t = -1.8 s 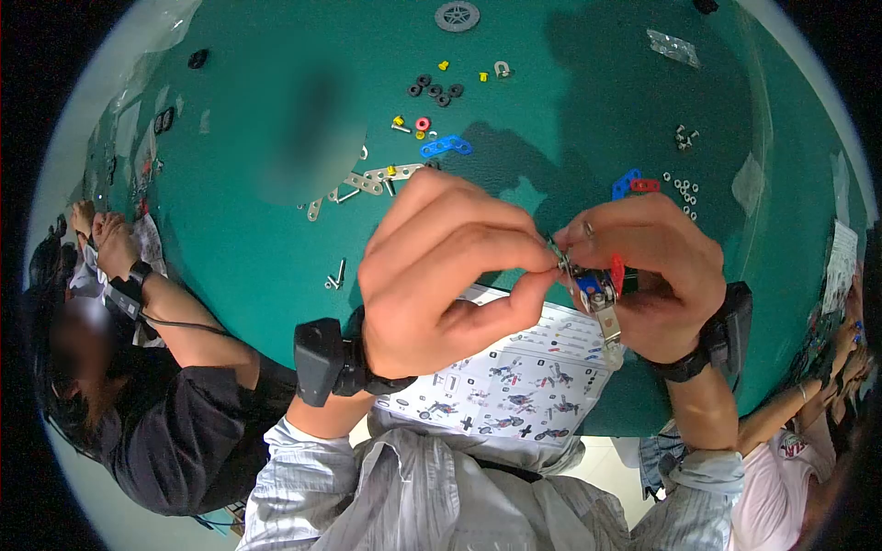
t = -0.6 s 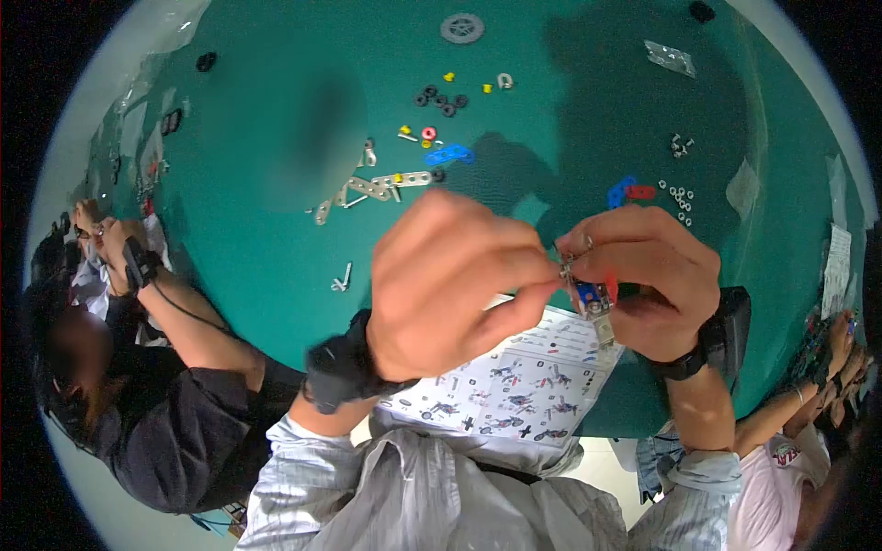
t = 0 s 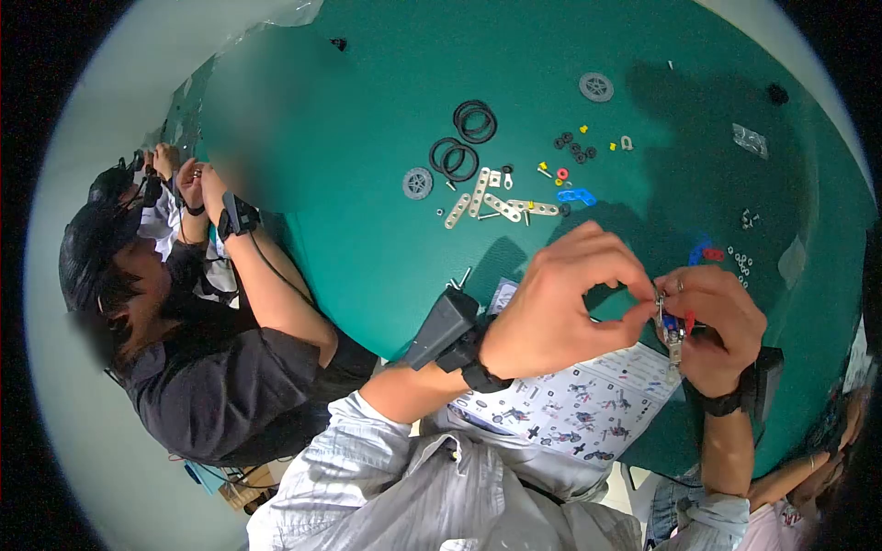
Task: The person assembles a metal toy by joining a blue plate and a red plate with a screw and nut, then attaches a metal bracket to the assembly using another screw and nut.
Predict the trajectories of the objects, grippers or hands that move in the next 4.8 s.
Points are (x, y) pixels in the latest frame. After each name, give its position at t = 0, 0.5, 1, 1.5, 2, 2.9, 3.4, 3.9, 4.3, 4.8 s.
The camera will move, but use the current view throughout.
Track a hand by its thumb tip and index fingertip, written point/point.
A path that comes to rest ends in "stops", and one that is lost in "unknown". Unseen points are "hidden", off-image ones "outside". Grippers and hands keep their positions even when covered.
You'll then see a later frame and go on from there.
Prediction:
metal toy assembly with blue and red plates: (671, 328) (692, 330) (742, 295) (786, 244) (757, 250) (716, 251) (706, 257) (696, 242) (692, 257) (700, 252)
left hand: (636, 315)/(640, 298) (626, 312)/(661, 277) (711, 272)/(726, 244) (784, 139)/(785, 95) (726, 185)/(723, 126) (678, 259)/(675, 245) (667, 277)/(666, 261) (673, 250)/(675, 214) (668, 256)/(674, 215) (685, 242)/(688, 237)
right hand: (674, 316)/(672, 299) (658, 313)/(685, 301) (695, 304)/(734, 263) (758, 248)/(781, 208) (735, 263)/(755, 211) (704, 269)/(694, 232) (696, 289)/(687, 255) (701, 281)/(692, 247) (699, 288)/(688, 259) (713, 265)/(705, 243)

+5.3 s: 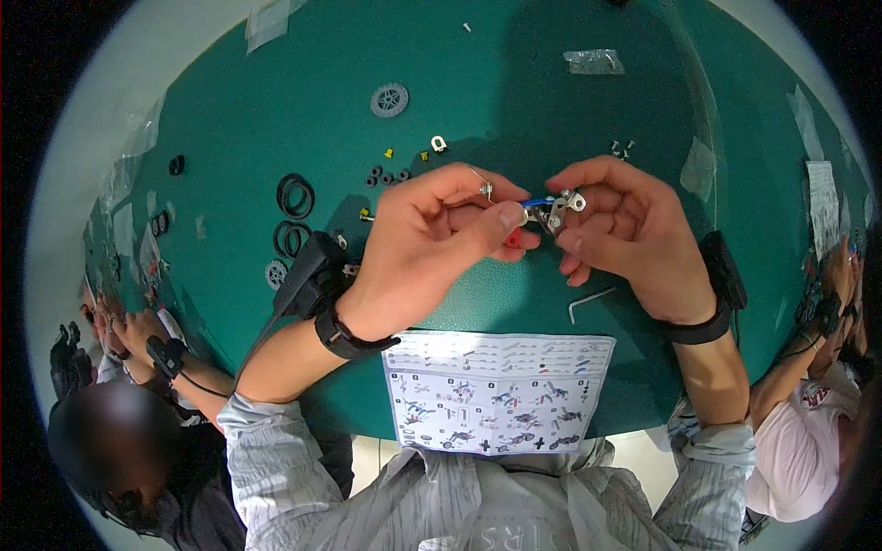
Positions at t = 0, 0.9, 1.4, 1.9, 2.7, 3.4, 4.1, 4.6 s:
metal toy assembly with blue and red plates: (540, 209) (550, 220) (527, 197) (533, 205) (543, 219) (556, 257) (565, 281) (565, 282)
silver L-shaped hex key: (588, 299) (588, 299) (588, 299) (588, 299) (588, 299) (574, 310) (602, 318) (603, 315)
left hand: (509, 211)/(518, 197) (528, 252)/(529, 217) (500, 222)/(503, 193) (508, 227)/(511, 197) (511, 242)/(517, 215) (522, 281)/(527, 259) (536, 307)/(542, 273) (536, 309)/(540, 273)
right hand: (566, 242)/(553, 187) (552, 236)/(565, 191) (800, 430)/(871, 326) unknown

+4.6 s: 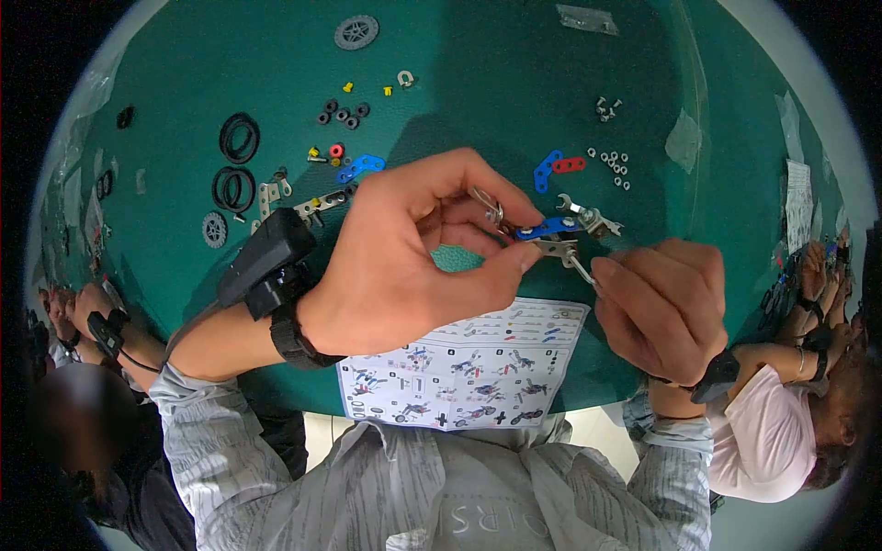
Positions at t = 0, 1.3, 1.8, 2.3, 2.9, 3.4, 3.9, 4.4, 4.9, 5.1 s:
metal toy assembly with blue and red plates: (547, 231) (537, 235) (532, 221) (551, 233) (562, 228) (569, 241) (571, 241) (567, 235) (557, 217) (554, 215)
silver L-shaped hex key: (584, 274) (567, 274) (564, 259) (561, 272) (563, 285) (601, 286) (631, 249) (611, 232) (582, 242) (586, 239)
left hand: (510, 262)/(518, 219) (508, 270)/(511, 229) (505, 254)/(509, 217) (510, 263)/(522, 242) (516, 266)/(531, 238) (513, 275)/(530, 252) (527, 276)/(539, 257) (521, 267)/(541, 249) (515, 252)/(524, 233) (511, 257)/(515, 234)
right hand: (608, 283)/(606, 262) (606, 301)/(592, 265) (592, 281)/(585, 246) (558, 279)/(561, 270) (564, 294)/(587, 256) (568, 284)/(596, 272) (583, 268)/(607, 250) (618, 238)/(616, 209) (573, 256)/(596, 217) (576, 254)/(600, 216)

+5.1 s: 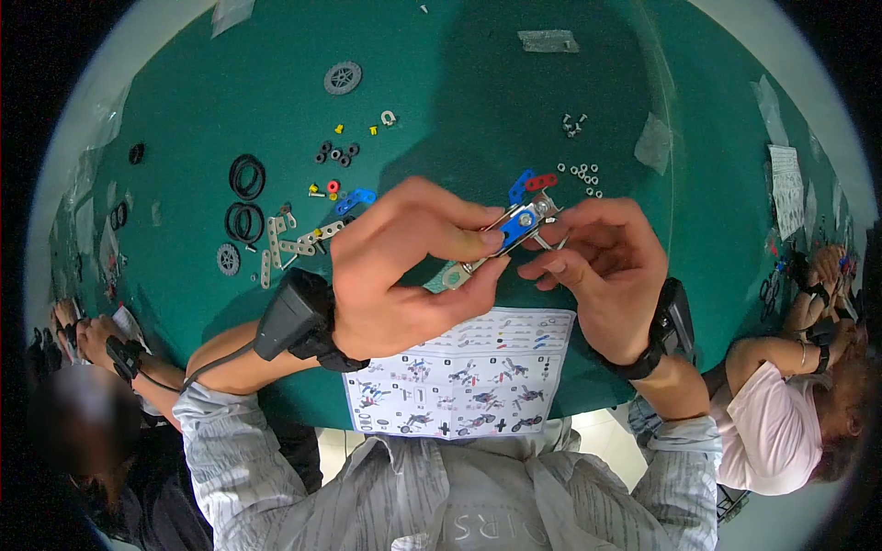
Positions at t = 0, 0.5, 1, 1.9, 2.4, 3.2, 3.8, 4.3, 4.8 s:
metal toy assembly with blue and red plates: (517, 227) (517, 238) (532, 257) (518, 244) (512, 236) (522, 256) (524, 253) (523, 237) (517, 236)
silver L-shaped hex key: (555, 247) (563, 236) (551, 256) (528, 295) (573, 232) (533, 280) (536, 296) (537, 292) (529, 279)
left hand: (485, 268)/(480, 246) (491, 274)/(489, 258) (487, 299)/(494, 280) (490, 277)/(492, 261) (487, 266)/(481, 251) (494, 284)/(490, 273) (502, 289)/(489, 283) (501, 275)/(499, 259) (496, 271)/(492, 258)
right hand: (544, 261)/(564, 224) (543, 265)/(565, 239) (545, 267)/(557, 243) (551, 287)/(550, 278) (556, 257)/(570, 194) (537, 293)/(548, 271) (557, 263)/(540, 274) (561, 258)/(552, 241) (553, 270)/(552, 258)

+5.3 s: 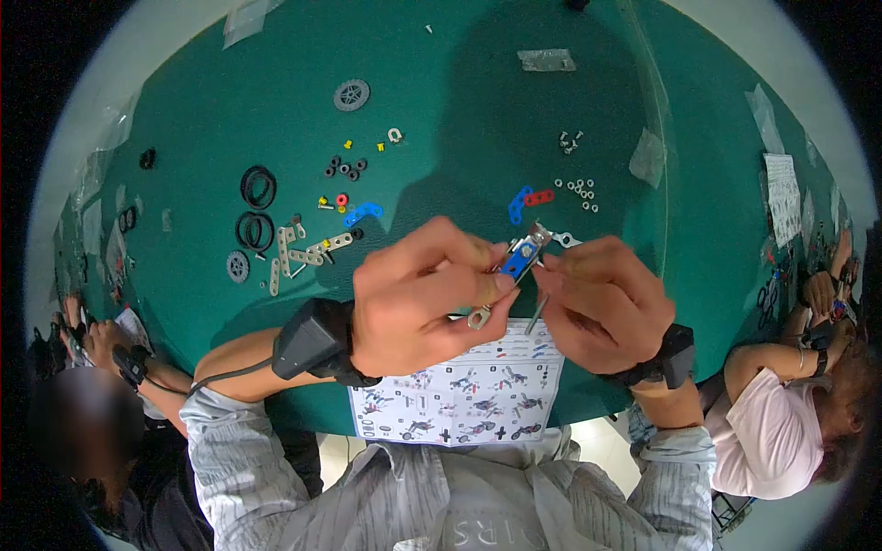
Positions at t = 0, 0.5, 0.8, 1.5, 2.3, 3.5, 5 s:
metal toy assembly with blue and red plates: (518, 259) (513, 247) (519, 263) (528, 258) (513, 262) (502, 240) (512, 252)
silver L-shaped hex key: (537, 311) (526, 292) (527, 311) (531, 309) (569, 278) (517, 183) (517, 183)
left hand: (501, 295)/(500, 285) (494, 283)/(491, 270) (496, 297)/(492, 288) (498, 302)/(500, 276) (494, 301)/(487, 281) (484, 273)/(470, 257) (489, 276)/(503, 217)
right hand: (539, 277)/(550, 281) (532, 284)/(542, 274) (529, 296)/(537, 287) (547, 303)/(553, 289) (525, 292)/(547, 281) (531, 271)/(549, 254) outside

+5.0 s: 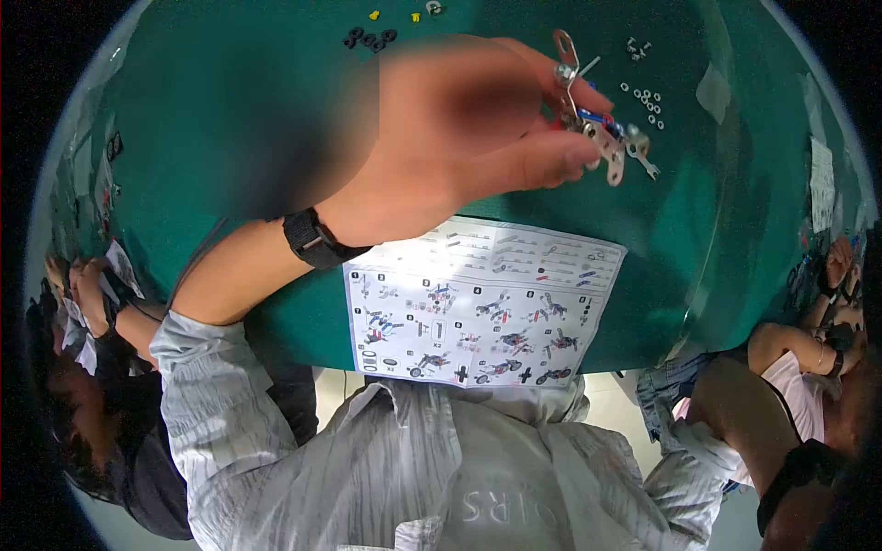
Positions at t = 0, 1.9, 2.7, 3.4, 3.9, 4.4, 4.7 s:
metal toy assembly with blue and red plates: (597, 127) (591, 320) (561, 68) (566, 91) (538, 90) (558, 87) (553, 88)
small red perforated plate: (624, 73) (624, 73) (608, 139) (623, 131) hidden hidden hidden
left hand: (565, 153)/(586, 84) (581, 365)/(594, 338) (544, 72)/(543, 51) (557, 119)/(545, 74) (548, 119)/(528, 77) (550, 112)/(540, 72) (546, 111)/(539, 67)
right hand: outside outside (609, 150)/(609, 122) (615, 141)/(615, 123) (647, 116)/(642, 90) (646, 104)/(636, 82) (654, 104)/(643, 85)

